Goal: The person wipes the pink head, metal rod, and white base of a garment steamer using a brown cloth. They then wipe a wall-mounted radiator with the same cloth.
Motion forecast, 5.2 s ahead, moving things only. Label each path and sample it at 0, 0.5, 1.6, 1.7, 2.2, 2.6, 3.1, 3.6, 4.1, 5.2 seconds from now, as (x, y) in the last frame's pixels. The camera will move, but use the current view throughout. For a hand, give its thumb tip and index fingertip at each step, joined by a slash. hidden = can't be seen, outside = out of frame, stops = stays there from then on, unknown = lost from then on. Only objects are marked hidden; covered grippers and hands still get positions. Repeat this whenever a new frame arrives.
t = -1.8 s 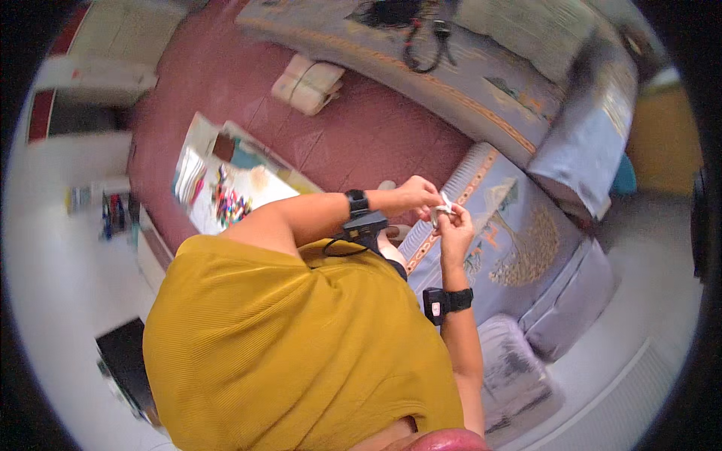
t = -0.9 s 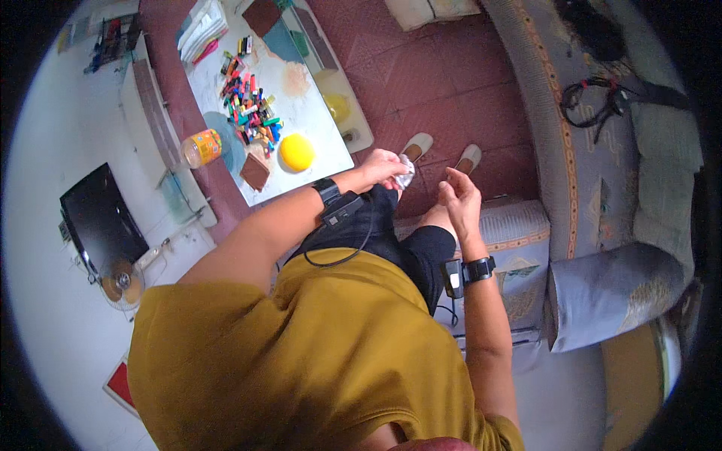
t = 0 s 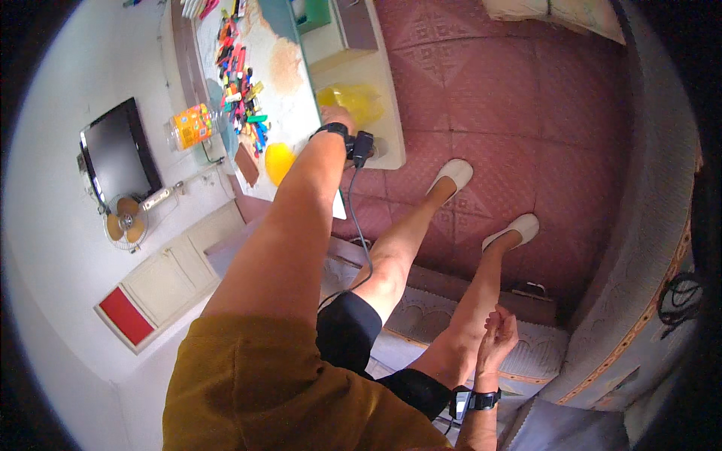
brown cloth: (246, 165) (246, 165) (246, 165) (246, 165) (258, 163) (207, 182) (93, 32) hidden hidden hidden
left hand: (342, 128)/(339, 122) (378, 121)/(374, 111) (272, 133)/(269, 127) (264, 140)/(261, 135) (262, 164)/(261, 167) (198, 198)/(206, 195) (95, 42)/(110, 28) unknown
right hand: (495, 316)/(495, 309) (505, 287)/(502, 282) (324, 2)/(336, 15) outside/(327, 0) outside outside unknown

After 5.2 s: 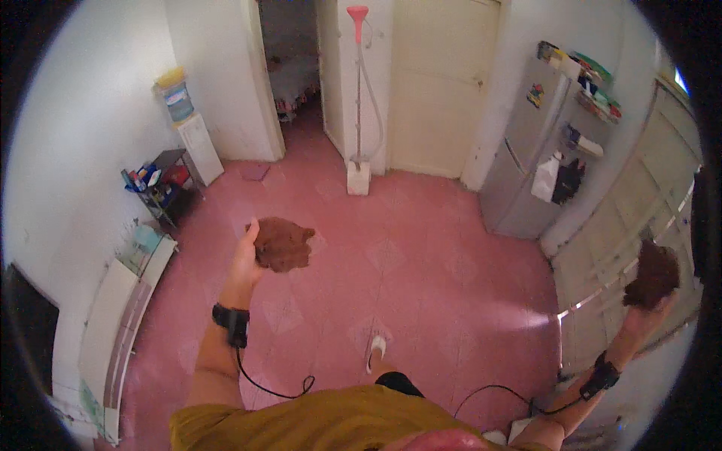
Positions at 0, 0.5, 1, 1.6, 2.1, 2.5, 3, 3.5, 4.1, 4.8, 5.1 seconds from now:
brown cloth: (282, 244) (274, 213) (298, 119) (339, 35) (351, 27) (353, 29) (355, 29) (354, 29) (350, 28) (351, 54) (345, 29)
brown cloth: (652, 274) (493, 92) (443, 65) (420, 23) (356, 7) (352, 11) (357, 11) (373, 17) (369, 30) (367, 56) (367, 32)
pink and white garment steamer: (359, 104) (359, 104) (359, 104) (359, 104) (359, 52) (357, 53) (359, 54) (359, 53) (358, 52) (358, 61) (358, 61)
left hand: (254, 224)/(269, 226) (243, 207)/(261, 205) (276, 114)/(291, 115) (333, 26)/(340, 33) (362, 29)/(360, 33) (365, 34)/(361, 32) (366, 34)/(362, 33) (365, 34)/(361, 30) (356, 29)/(359, 31) (355, 65)/(351, 57) (350, 41)/(351, 34)
right hand: (670, 287)/(665, 260) (511, 117)/(516, 106) (467, 73)/(463, 69) (430, 24)/(427, 21) (360, 6)/outside (351, 6)/(351, 5) (352, 6)/(352, 4) (373, 10)/(378, 6) (367, 29)/(369, 27) (371, 62)/(372, 57) (368, 39)/(366, 35)

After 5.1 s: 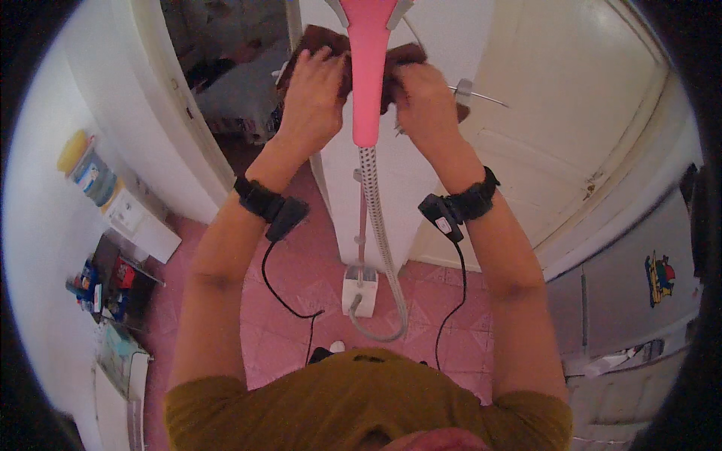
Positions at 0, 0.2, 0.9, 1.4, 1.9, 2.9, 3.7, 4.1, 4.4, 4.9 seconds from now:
brown cloth: (316, 51) (339, 65) hidden hidden hidden hidden (324, 55) (239, 119) (273, 70) (342, 125)
brown cloth: (404, 65) (399, 88) (466, 97) (505, 138) (439, 120) (469, 128) (479, 153) (480, 159) (448, 171) (381, 128)
pink and white garment steamer: (364, 186) (364, 188) (363, 185) (363, 186) (358, 186) (359, 187) (364, 177) (371, 181) (364, 182) (359, 231)
left hand: (338, 92)/(340, 66) (340, 85)/(342, 73) (342, 82)/(351, 69) (342, 82)/(351, 69) (345, 83)/(348, 72) (341, 90)/(344, 76) (317, 64)/(314, 55) (205, 90)/(212, 87) (233, 54)/(257, 43) (361, 146)/(361, 120)
right hand: (403, 90)/(399, 76) (421, 86)/(418, 71) (478, 76)/(472, 66) (510, 118)/(511, 98) (428, 98)/(425, 95) (462, 109)/(463, 93) (479, 121)/(475, 112) (483, 123)/(480, 117) (476, 145)/(457, 135) (379, 153)/(397, 122)

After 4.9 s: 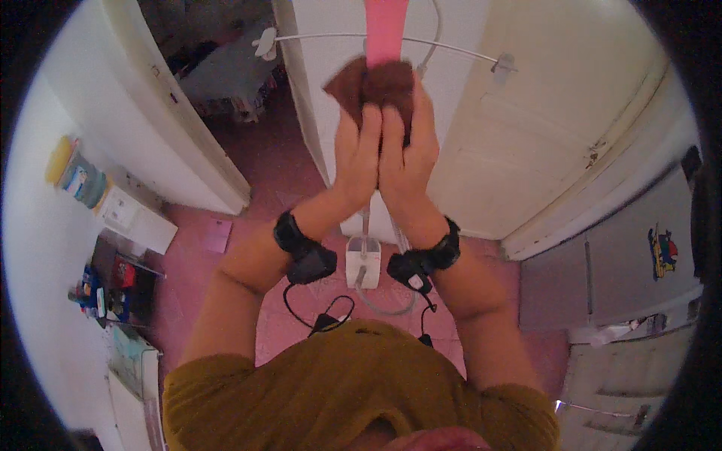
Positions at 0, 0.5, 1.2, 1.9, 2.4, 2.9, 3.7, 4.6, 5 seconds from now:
brown cloth: (346, 88) (350, 78) (346, 27) (378, 132) (382, 155) (381, 196) (359, 151) (383, 173) (369, 200)
brown cloth: (390, 90) (422, 98) (443, 52) (399, 145) (402, 139) (405, 147) (385, 149) (450, 306) (439, 361)
pink and white garment steamer: (370, 203) (370, 146) (366, 140) (387, 127) (384, 140) (388, 157) (393, 128) (379, 155) (370, 176)
left hand: (371, 110)/(367, 82) (333, 86)/(366, 83) (365, 55)/(365, 42) (382, 142)/(380, 136) (392, 167)/(388, 156) (387, 200)/(384, 191) (370, 158)/(376, 140) (394, 168)/(393, 166) (377, 208)/(371, 205)
right hand: (390, 117)/(407, 83) (418, 92)/(421, 77) (419, 55)/(421, 47) (397, 145)/(401, 143) (398, 147)/(403, 135) (402, 139)/(408, 131) (381, 143)/(376, 127) (458, 296)/(461, 292) (450, 355)/(455, 352)

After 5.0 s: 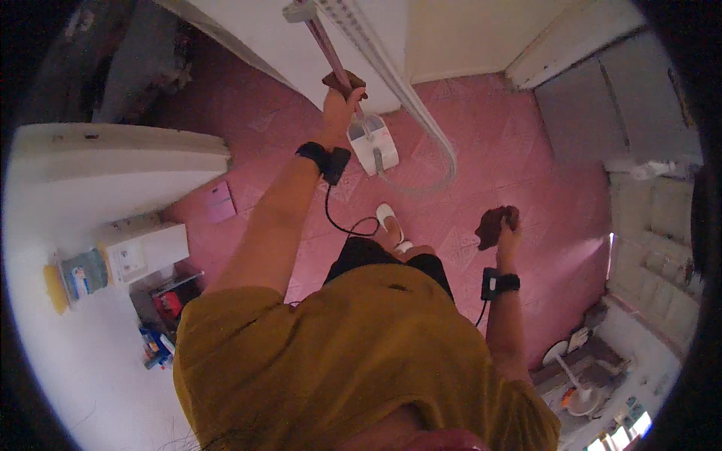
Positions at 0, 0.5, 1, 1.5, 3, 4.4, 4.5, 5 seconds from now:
brown cloth: (344, 83) (321, 66) (347, 96) (350, 116) (308, 38) (450, 184) (485, 222) (522, 374)
brown cloth: (495, 225) (465, 270) (437, 319) (405, 304) (419, 322) (289, 329) (291, 330) (296, 342)
pink and white garment steamer: (332, 59) (340, 67) (325, 82) (332, 99) (306, 35) (446, 182) (483, 215) (528, 373)
left hand: (359, 87)/(350, 87) (337, 83)/(336, 66) (347, 105)/(345, 104) (346, 132)/(352, 128) (297, 37)/(301, 35) (496, 185)/(479, 178) (526, 225)/(509, 218) (546, 384)/(538, 377)
right hand: (504, 216)/(507, 211) (475, 262)/(479, 257) (445, 313)/(449, 308) (411, 301)/(413, 297) (419, 317)/(420, 315) (295, 338)/(296, 340) (295, 339)/(296, 340) (299, 352)/(298, 350)

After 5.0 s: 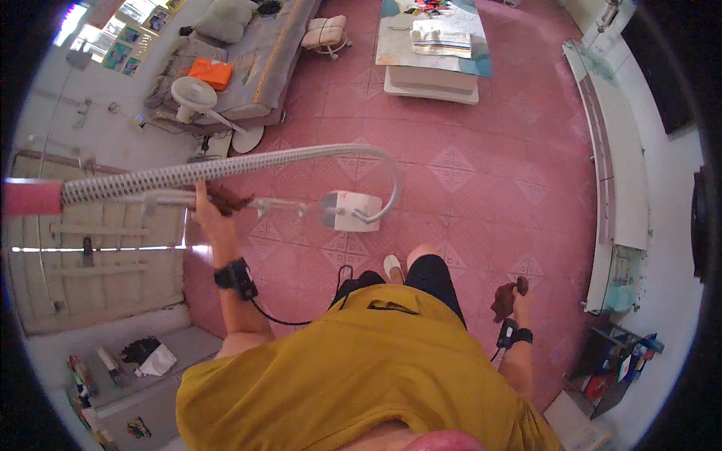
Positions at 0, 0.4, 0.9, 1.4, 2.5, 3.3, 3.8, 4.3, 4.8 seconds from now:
brown cloth: (228, 200) (245, 63) (264, 8) outside outside outside outside outside outside
brown cloth: (508, 298) (508, 238) (475, 149) (410, 153) (376, 52) (389, 21) (389, 8) outside (390, 5)
pink and white garment steamer: (220, 201) (242, 73) (261, 13) outside outside outside outside outside outside
left hand: (196, 182)/(209, 189) (227, 48)/(236, 57) outside outside outside outside outside outside outside
right hand: (513, 287)/(517, 284) (508, 220)/(511, 221) (475, 136)/(480, 138) (418, 143)/(428, 144) (383, 48)/(390, 53) (396, 17)/(402, 26) (396, 4)/(401, 11) outside (383, 3)/(386, 7)

